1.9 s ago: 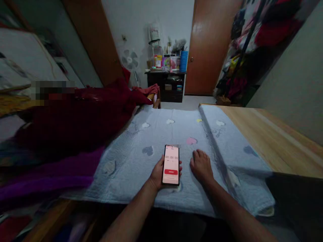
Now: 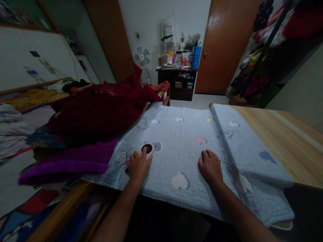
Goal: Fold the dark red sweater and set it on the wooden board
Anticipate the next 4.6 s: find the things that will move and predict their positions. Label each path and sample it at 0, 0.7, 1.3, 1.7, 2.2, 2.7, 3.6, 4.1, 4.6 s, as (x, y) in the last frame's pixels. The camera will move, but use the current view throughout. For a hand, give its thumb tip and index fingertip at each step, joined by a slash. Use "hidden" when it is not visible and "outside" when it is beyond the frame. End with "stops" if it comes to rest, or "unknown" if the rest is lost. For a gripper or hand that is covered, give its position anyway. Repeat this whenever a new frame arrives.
pink smartphone: (144, 155) (142, 156) (142, 156) (141, 155) (141, 156) (138, 160) stops
dark red sweater: (103, 110) (103, 110) (103, 110) (103, 110) (103, 110) (103, 110) (108, 106) (131, 113) (146, 113)
left hand: (150, 156)/(145, 148) (150, 156)/(144, 150) (149, 156)/(143, 150) (148, 156)/(142, 149) (148, 156)/(142, 150) (126, 113)/(116, 104) (138, 115)/(140, 107) (165, 149)/(170, 140) (121, 116)/(126, 114)
right hand: (202, 158)/(202, 153) (202, 158)/(202, 153) (202, 158)/(202, 153) (198, 157)/(199, 152) (198, 158)/(199, 152) (198, 158)/(199, 153) (193, 153)/(193, 149) (158, 125)/(156, 124) (171, 107)/(166, 94)

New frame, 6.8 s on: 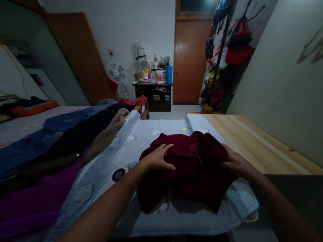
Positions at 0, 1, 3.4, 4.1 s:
dark red sweater: (186, 168) (170, 157) (157, 162) (161, 156)
left hand: (173, 168)/(173, 145) (168, 186)/(171, 157) unknown

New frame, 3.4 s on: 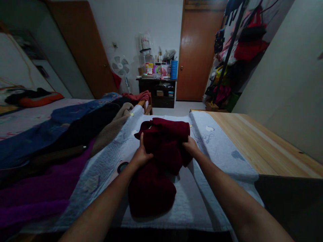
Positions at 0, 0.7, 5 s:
dark red sweater: (161, 158) (166, 152) (166, 161)
right hand: (182, 144)/(180, 136) (187, 148)/(195, 135) (196, 127)/(198, 122)

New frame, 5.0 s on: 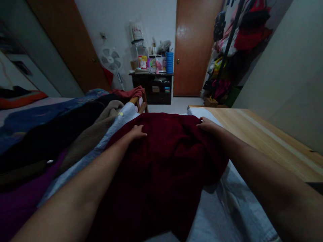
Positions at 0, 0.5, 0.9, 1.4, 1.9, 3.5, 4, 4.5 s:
dark red sweater: (161, 168) (161, 165) (160, 167) (156, 170) (160, 172) (168, 174) (170, 170) (171, 167)
left hand: (147, 135)/(143, 126) (156, 174)/(162, 158) (141, 213)/(147, 178) (128, 169)/(128, 168) (116, 163)/(114, 147) (139, 138)/(145, 134) unknown
right hand: (196, 127)/(198, 120) (204, 130)/(202, 124) unknown

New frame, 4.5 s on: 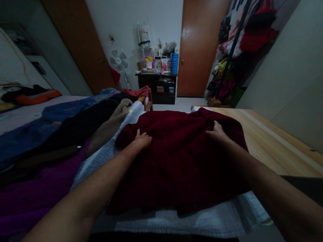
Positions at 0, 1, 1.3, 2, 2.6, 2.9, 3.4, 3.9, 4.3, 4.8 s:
dark red sweater: (177, 159) (175, 157) (176, 153) (175, 153) (178, 152) (178, 155) stops
left hand: (149, 143)/(153, 142) (152, 221)/(162, 194) (147, 190)/(158, 182) (161, 205)/(165, 188) (157, 171)/(162, 168) (166, 206)/(170, 197) (166, 208)/(170, 205) (172, 209)/(178, 202) (177, 226)/(180, 206) (177, 215)/(180, 211)

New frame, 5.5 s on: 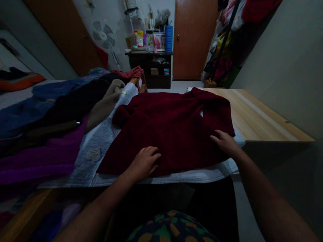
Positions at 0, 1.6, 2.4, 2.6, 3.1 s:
dark red sweater: (169, 131) (172, 134) (175, 134) (174, 135) (173, 133)
left hand: (157, 165)/(163, 156) (128, 110)/(127, 108) (144, 118)/(145, 115) (141, 113)/(140, 104) (149, 112)/(156, 109)
right hand: (212, 135)/(212, 132) (164, 128)/(166, 119) unknown

